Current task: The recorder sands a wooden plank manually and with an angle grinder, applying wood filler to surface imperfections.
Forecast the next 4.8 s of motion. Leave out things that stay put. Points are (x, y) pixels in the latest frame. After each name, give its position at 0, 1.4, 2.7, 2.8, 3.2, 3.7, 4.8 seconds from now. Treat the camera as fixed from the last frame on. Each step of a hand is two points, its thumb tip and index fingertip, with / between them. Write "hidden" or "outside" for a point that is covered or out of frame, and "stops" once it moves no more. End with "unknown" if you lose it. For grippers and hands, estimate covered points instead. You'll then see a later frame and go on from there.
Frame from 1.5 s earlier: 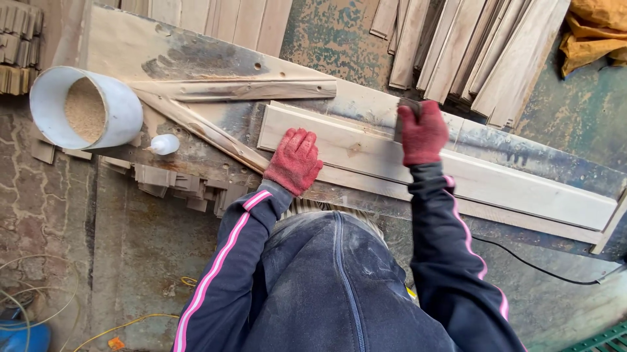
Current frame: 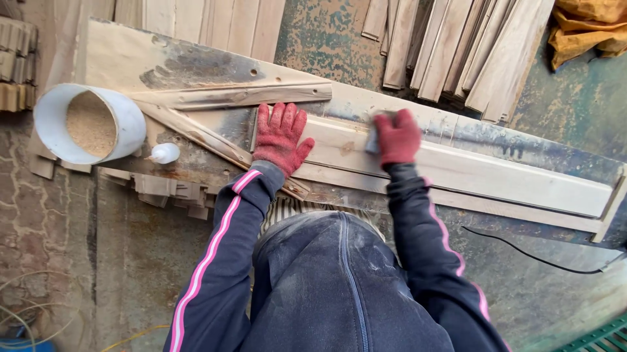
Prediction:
folded gray sandpaper: (375, 137) (356, 157) (403, 301) (406, 288) (377, 224) (322, 153) (350, 151)
left hand: (313, 146)/(302, 114) (258, 144)/(252, 129) (377, 289)/(384, 271) (385, 295)/(395, 284) (366, 247)/(357, 252) (270, 160)/(257, 161) (261, 148)/(254, 152)
right hand: (370, 121)/(385, 129) (363, 151)/(368, 147) (414, 306)/(413, 293) (411, 294)/(413, 282) (368, 233)/(377, 219) (326, 163)/(333, 145) (344, 157)/(349, 144)

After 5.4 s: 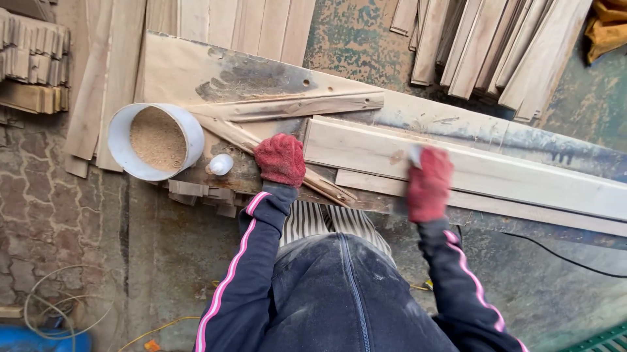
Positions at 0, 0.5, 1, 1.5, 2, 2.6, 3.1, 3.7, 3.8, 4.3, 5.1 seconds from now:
folded gray sandpaper: (416, 155) (403, 161) (449, 156) (378, 158) (376, 155) (406, 169) (405, 153) (444, 162) (368, 155) (329, 151) (354, 169)
left hand: (303, 141)/(297, 150) (300, 141)/(294, 150) (363, 146)/(356, 123) (361, 145)/(356, 120) (359, 149)/(356, 122) (362, 153)/(361, 126) (361, 156)/(360, 130) (289, 158)/(283, 139) (293, 165)/(291, 148) (286, 174)/(290, 160) (285, 174)/(288, 161)
right hand: (398, 164)/(407, 148) (397, 171)/(406, 155) (430, 160)/(444, 147) (384, 166)/(390, 155) (378, 163)/(388, 145) (402, 170)/(410, 156) (405, 165)/(409, 149) (423, 169)/(437, 161) (360, 163)/(374, 149) (326, 166)/(333, 144) (350, 182)/(350, 159)

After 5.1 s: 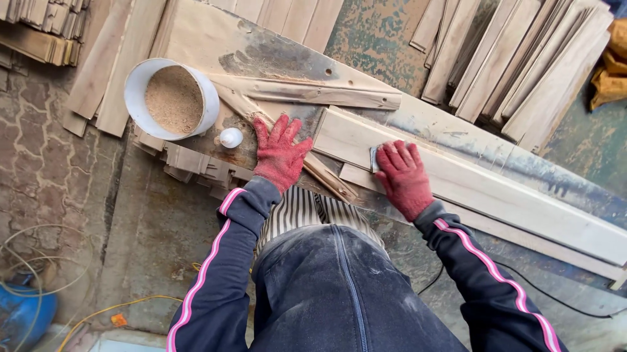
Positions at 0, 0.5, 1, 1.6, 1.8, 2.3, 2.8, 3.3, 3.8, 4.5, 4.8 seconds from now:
folded gray sandpaper: (376, 158) (380, 157) (377, 153) (315, 151) (347, 162) (358, 157) (478, 185) (463, 159) (515, 194) (568, 230) (587, 243)
left hand: (304, 155)/(309, 143) (304, 157)/(312, 144) (304, 156)/(311, 145) (305, 155)/(312, 143) (305, 155)/(313, 143) (308, 150)/(314, 141) (310, 151)/(318, 138) (316, 150)/(323, 137) (373, 176)/(378, 159) (506, 244)/(504, 211) (501, 245)/(499, 212)
right hand: (370, 171)/(373, 148) (372, 172)/(374, 145) (371, 172)/(370, 145) (322, 178)/(316, 147) (342, 184)/(337, 152) (345, 182)/(351, 150) (454, 191)/(477, 177) (442, 167)/(463, 153) (415, 184)/(434, 160) (518, 226)/(530, 209) (573, 242)/(585, 238)

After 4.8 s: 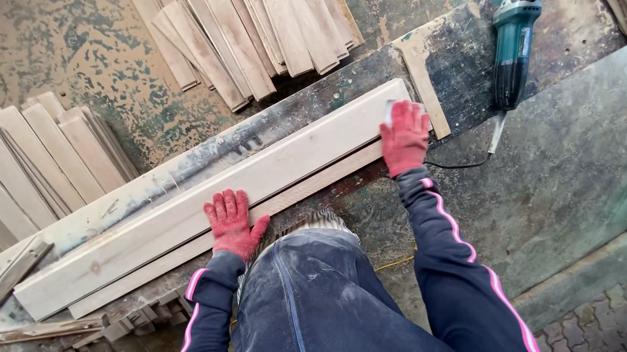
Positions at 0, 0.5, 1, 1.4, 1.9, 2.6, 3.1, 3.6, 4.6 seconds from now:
folded gray sandpaper: (391, 111) (393, 93) (371, 102) (273, 176) (183, 229) (144, 245) (95, 263) (74, 268) (83, 272)
left hand: (271, 220)/(240, 193) (272, 219)/(242, 193) (269, 215)/(238, 191) (252, 215)/(223, 194) (205, 238)/(170, 235) (99, 288)/(94, 280) (45, 273)/(19, 270) (47, 274)/(29, 267) (39, 282)/(12, 282)
right hand: (372, 129)/(390, 106) (377, 111)/(396, 91) (355, 121)/(368, 96) (279, 197)/(273, 171) (200, 253)/(185, 227) (150, 263)/(143, 239) (101, 275)/(88, 256) (83, 284)/(71, 264) (100, 286)/(78, 269)

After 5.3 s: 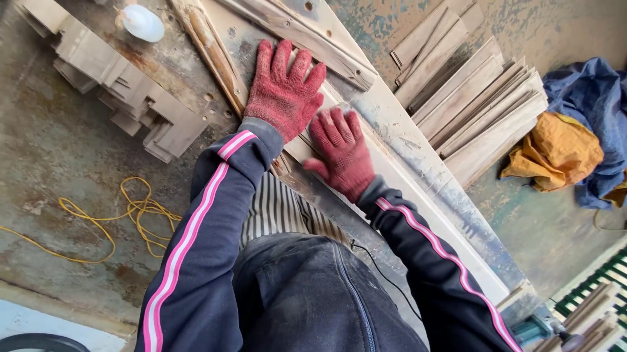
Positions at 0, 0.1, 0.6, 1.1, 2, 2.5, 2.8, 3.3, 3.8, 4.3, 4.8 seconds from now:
folded gray sandpaper: (315, 129) (340, 151) (347, 159) (366, 156) (369, 138) (370, 160) (347, 123) (366, 153) (361, 155) (377, 176) (367, 169)
right hand: (306, 167)/(316, 123) (328, 185)/(336, 144) (333, 189)/(341, 150) (345, 183)/(361, 144) (348, 167)/(367, 125) (350, 184)/(363, 147) (323, 160)/(342, 120) (338, 181)/(355, 142) (337, 183)/(353, 144) (351, 196)/(371, 161) (348, 190)/(364, 153)

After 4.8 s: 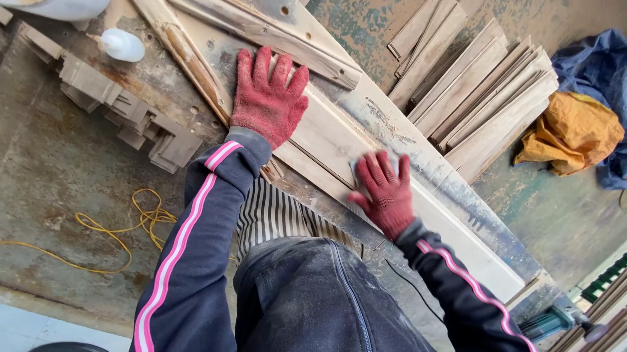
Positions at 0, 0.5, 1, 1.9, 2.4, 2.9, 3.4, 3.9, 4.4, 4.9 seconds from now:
folded gray sandpaper: (361, 170) (365, 177) (390, 192) (336, 121) (316, 139) (320, 140) (341, 155) (345, 149) (323, 126) (316, 116)
right hand: (342, 193)/(356, 155) (346, 201)/(360, 166) (372, 212)/(387, 178) (318, 156)/(336, 117) (300, 175)/(312, 134) (305, 174)/(321, 136) (317, 182)/(333, 145) (321, 176)/(339, 137) (308, 159)/(327, 119) (296, 153)/(321, 112)

